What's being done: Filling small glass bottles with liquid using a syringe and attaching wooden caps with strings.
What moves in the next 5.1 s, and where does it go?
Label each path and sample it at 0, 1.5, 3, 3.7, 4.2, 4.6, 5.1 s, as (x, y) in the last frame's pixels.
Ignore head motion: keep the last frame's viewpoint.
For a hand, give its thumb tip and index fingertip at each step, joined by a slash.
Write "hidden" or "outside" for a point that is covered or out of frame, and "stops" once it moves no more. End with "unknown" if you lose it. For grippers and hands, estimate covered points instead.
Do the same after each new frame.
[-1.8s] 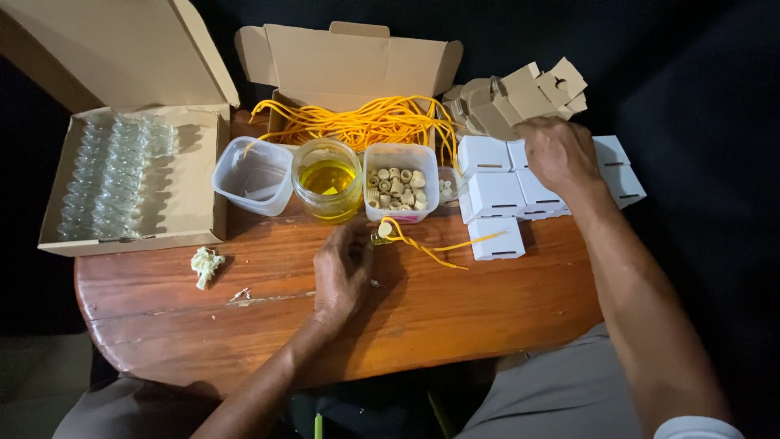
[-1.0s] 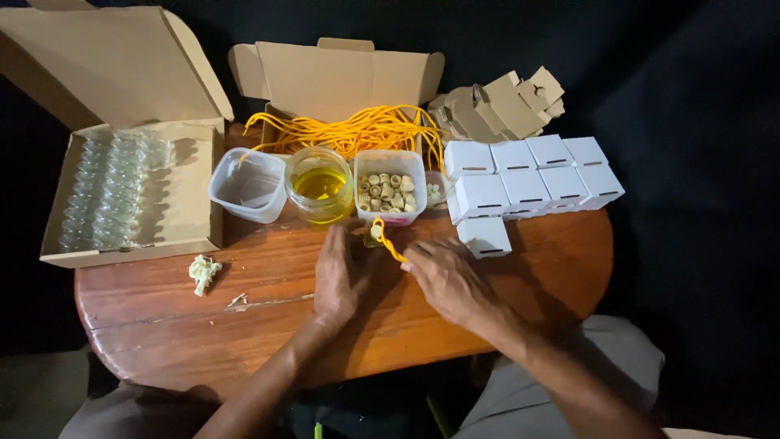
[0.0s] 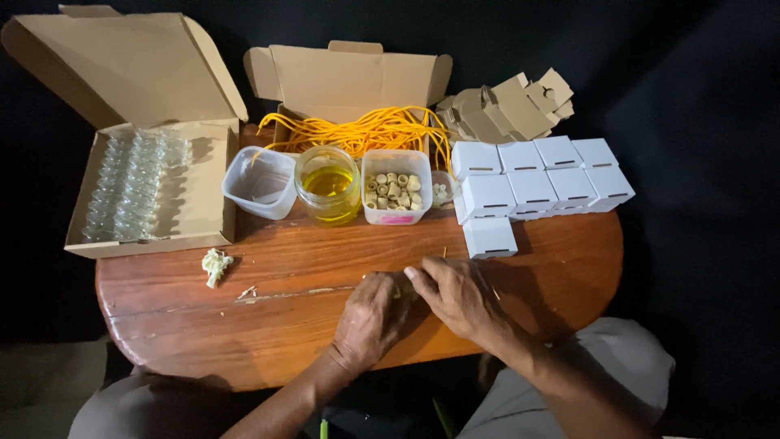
small glass bottle of yellow liquid: hidden (397, 288) (394, 286) (393, 284) (364, 255) (343, 235) (344, 235)
wooden cap with orange string: hidden (419, 285) (417, 281) (414, 279) (420, 273) (415, 276) (402, 298)
left hand: (404, 301)/(403, 291) (405, 297)/(410, 280) (404, 297)/(408, 281) (402, 295)/(407, 279) (363, 267)/(365, 245) (346, 243)/(338, 231) (416, 313)/(412, 298)
right hand: (409, 271)/(437, 287) (403, 299)/(402, 270) (413, 291)/(406, 279) (403, 289)/(399, 266) (417, 281)/(408, 268) (421, 289)/(406, 252) (407, 298)/(405, 292)

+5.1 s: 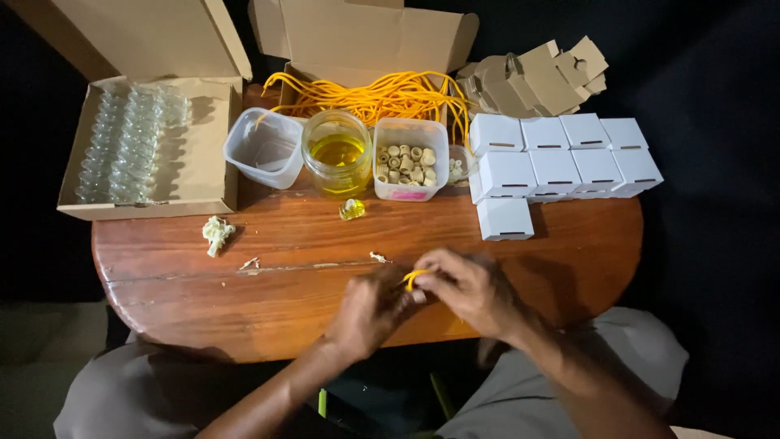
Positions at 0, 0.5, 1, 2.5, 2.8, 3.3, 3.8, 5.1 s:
wooden cap with orange string: (413, 279) (392, 277) (334, 296) (369, 283) (368, 284) (394, 306) (397, 293) (376, 294)
left hand: (427, 295)/(423, 279) (344, 294)/(345, 304) (415, 306)/(414, 296) (417, 274)/(419, 287) (413, 271)/(416, 279) (408, 273)/(409, 266) (390, 275)/(397, 266) (397, 145)/(394, 150)
right hand: (419, 279)/(418, 273) (460, 257)/(461, 265) (416, 277)/(426, 291) (412, 265)/(414, 265) (410, 263)/(410, 267) (398, 282)/(407, 283) (399, 276)/(395, 281) (407, 257)/(406, 263)

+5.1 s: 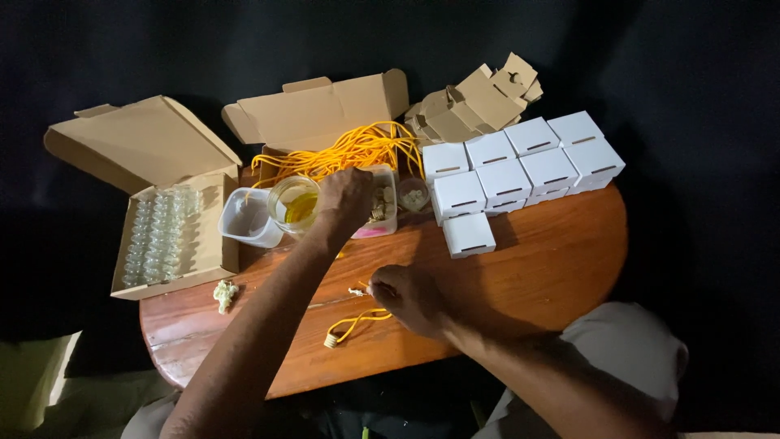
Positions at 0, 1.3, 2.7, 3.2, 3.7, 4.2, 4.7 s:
left hand: (360, 189)/(360, 193) (373, 198)/(371, 196) (346, 176)/(366, 175) (371, 187)/(379, 181) (360, 203)/(360, 207) (353, 193)/(365, 193) (354, 229)/(368, 222)
right hand: (375, 287)/(375, 293) (372, 289)/(380, 294) (370, 288)/(371, 284) (371, 287)/(373, 288) (372, 287)/(377, 294) (374, 299)/(382, 304) (369, 300)/(373, 309)

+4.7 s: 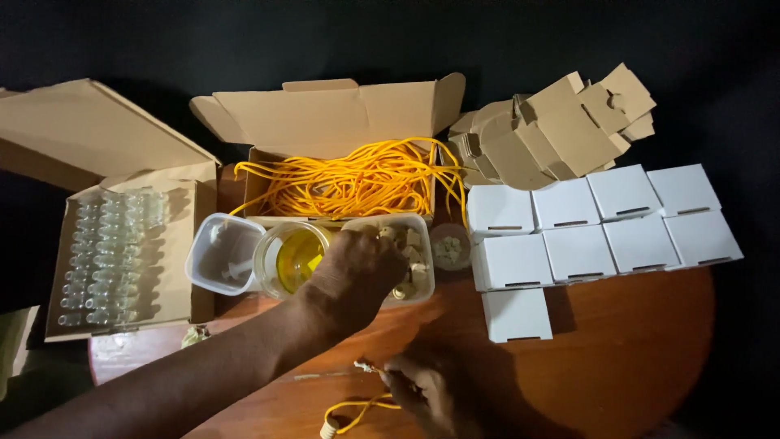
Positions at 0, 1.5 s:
left hand: (373, 273)/(391, 264) (393, 242)/(388, 243)

